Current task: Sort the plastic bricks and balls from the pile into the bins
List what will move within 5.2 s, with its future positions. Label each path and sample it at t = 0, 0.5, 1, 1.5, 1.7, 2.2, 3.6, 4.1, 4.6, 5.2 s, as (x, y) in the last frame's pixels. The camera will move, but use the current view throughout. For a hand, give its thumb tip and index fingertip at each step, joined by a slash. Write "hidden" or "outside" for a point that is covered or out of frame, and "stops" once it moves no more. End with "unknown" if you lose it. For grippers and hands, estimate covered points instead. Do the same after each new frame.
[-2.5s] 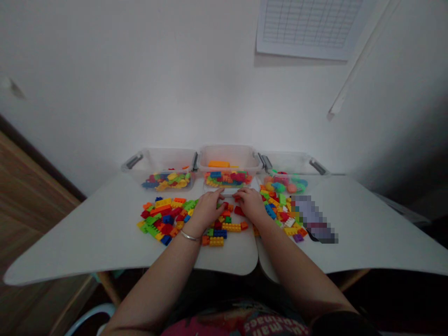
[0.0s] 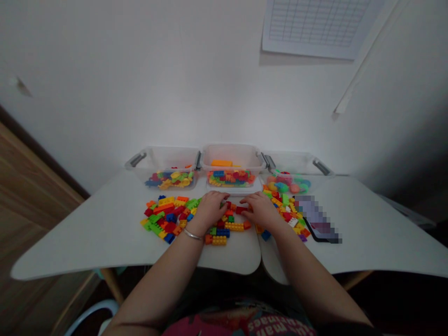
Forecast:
long red brick: (239, 210) (241, 210) (242, 194) (248, 159) (245, 159) (241, 165) stops
small orange brick: hidden hidden (232, 207) (232, 207) (232, 207) (232, 207) (238, 202) (253, 172) (242, 153) hidden
right hand: (243, 211)/(241, 203) (246, 212)/(245, 208) (247, 197)/(244, 191) (248, 164)/(250, 160) (245, 163)/(248, 160) (248, 163)/(250, 159) (239, 204)/(238, 202) (254, 177)/(255, 173) (242, 154)/(243, 153) (245, 161)/(247, 154)

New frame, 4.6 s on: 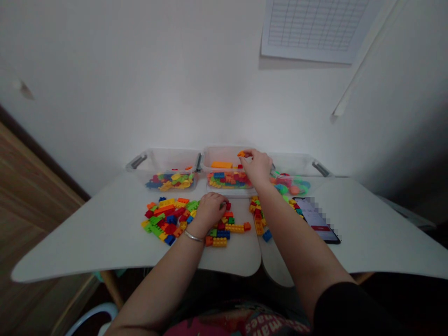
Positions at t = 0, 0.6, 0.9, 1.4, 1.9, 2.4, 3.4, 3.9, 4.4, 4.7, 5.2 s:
small yellow brick: hidden hidden hidden hidden (249, 209) (244, 210) (260, 169) (253, 165) hidden hidden hidden
right hand: (242, 156)/(243, 154) (245, 163)/(248, 156) (251, 187)/(251, 183) (253, 209)/(257, 203) (248, 209)/(249, 207) (243, 211)/(243, 207) (262, 174)/(264, 172) (256, 165)/(256, 166) (257, 167)/(257, 165) (244, 197)/(242, 194) (245, 208)/(238, 202)

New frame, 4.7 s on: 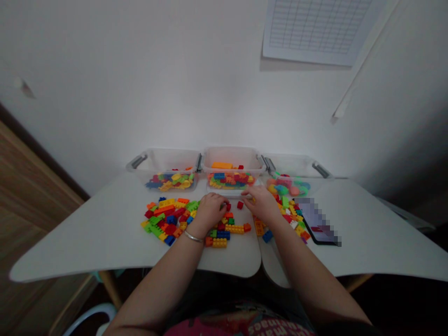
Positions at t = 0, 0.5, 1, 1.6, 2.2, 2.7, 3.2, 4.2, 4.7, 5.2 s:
small red brick: (240, 204) (241, 205) (243, 205) (261, 175) (254, 163) hidden hidden hidden hidden hidden
small lime green brick: hidden hidden hidden hidden hidden hidden hidden (251, 197) (238, 203) (208, 181)
left hand: (225, 206)/(228, 204) (225, 206)/(228, 204) (225, 206)/(228, 204) (225, 206)/(228, 204) (225, 206)/(228, 204) (225, 206)/(228, 204) (225, 206)/(228, 204) (227, 204)/(228, 202) (236, 207)/(236, 205) (206, 184)/(205, 184)
right hand: (244, 197)/(242, 195) (245, 208)/(238, 202) (245, 208)/(242, 204) (259, 178)/(264, 175) (255, 166)/(257, 161) (263, 168)/(263, 162) (271, 199)/(269, 195) (252, 200)/(252, 196) (239, 207)/(239, 204) (243, 205)/(242, 200)

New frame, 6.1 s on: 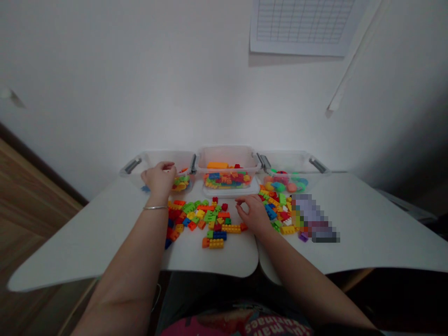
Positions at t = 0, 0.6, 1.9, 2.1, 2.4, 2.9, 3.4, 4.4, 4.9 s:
small orange brick: hidden hidden (264, 189) (236, 201) (230, 206) (205, 187) (178, 157) hidden hidden
left hand: (172, 166)/(172, 165) (213, 194)/(215, 193) (217, 201)/(220, 200) (219, 199)/(221, 200) (228, 207)/(226, 205) (203, 187)/(203, 187) (178, 158)/(175, 161) (222, 198)/(224, 194) (223, 204)/(225, 202)
right hand: (239, 206)/(235, 202) (239, 205)/(235, 202) (264, 193)/(265, 190) (239, 204)/(238, 200) (233, 209)/(231, 206) (235, 210)/(232, 206) (235, 209)/(231, 208) (235, 211)/(231, 211) (261, 203)/(261, 202)

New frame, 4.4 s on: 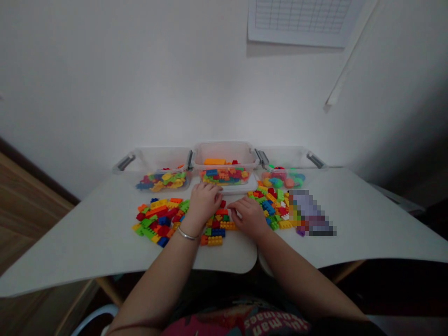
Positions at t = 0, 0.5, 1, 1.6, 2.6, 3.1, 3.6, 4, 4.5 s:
small lime green brick: hidden hidden (258, 199) (238, 196) (166, 155) hidden hidden hidden hidden
left hand: (220, 195)/(222, 191) (220, 201)/(222, 198) (220, 201)/(222, 200) (228, 202)/(230, 196) (166, 159)/(164, 160) (170, 162)/(159, 155) (193, 174)/(193, 169) (215, 198)/(219, 195) (214, 201)/(219, 199)
right hand: (233, 208)/(229, 208) (259, 199)/(259, 198) (255, 200)/(255, 198) (241, 198)/(240, 197) (237, 207)/(233, 204) (236, 207)/(233, 205) (236, 204)/(232, 200) (247, 190)/(244, 190) (276, 214)/(272, 216)

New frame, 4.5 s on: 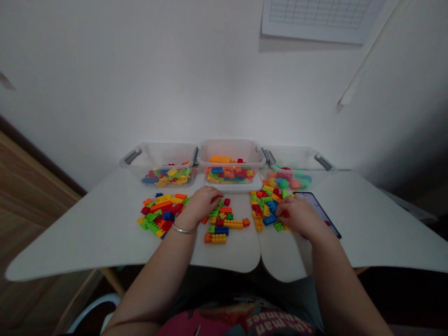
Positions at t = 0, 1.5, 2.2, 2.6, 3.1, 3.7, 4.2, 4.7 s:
lime green brick: hidden hidden (240, 204) (174, 160) hidden hidden hidden hidden
left hand: (219, 198)/(224, 197) (222, 199)/(225, 198) (239, 204)/(238, 204) (171, 160)/(173, 162) (169, 157)/(167, 160) (170, 158)/(167, 156) (223, 189)/(224, 183) (235, 209)/(238, 203)
right hand: (281, 215)/(277, 216) (267, 208)/(269, 205) (245, 208)/(245, 205) (262, 208)/(260, 203) (264, 209)/(262, 206) (264, 208)/(263, 206) (265, 208)/(264, 205) (265, 206)/(265, 203)

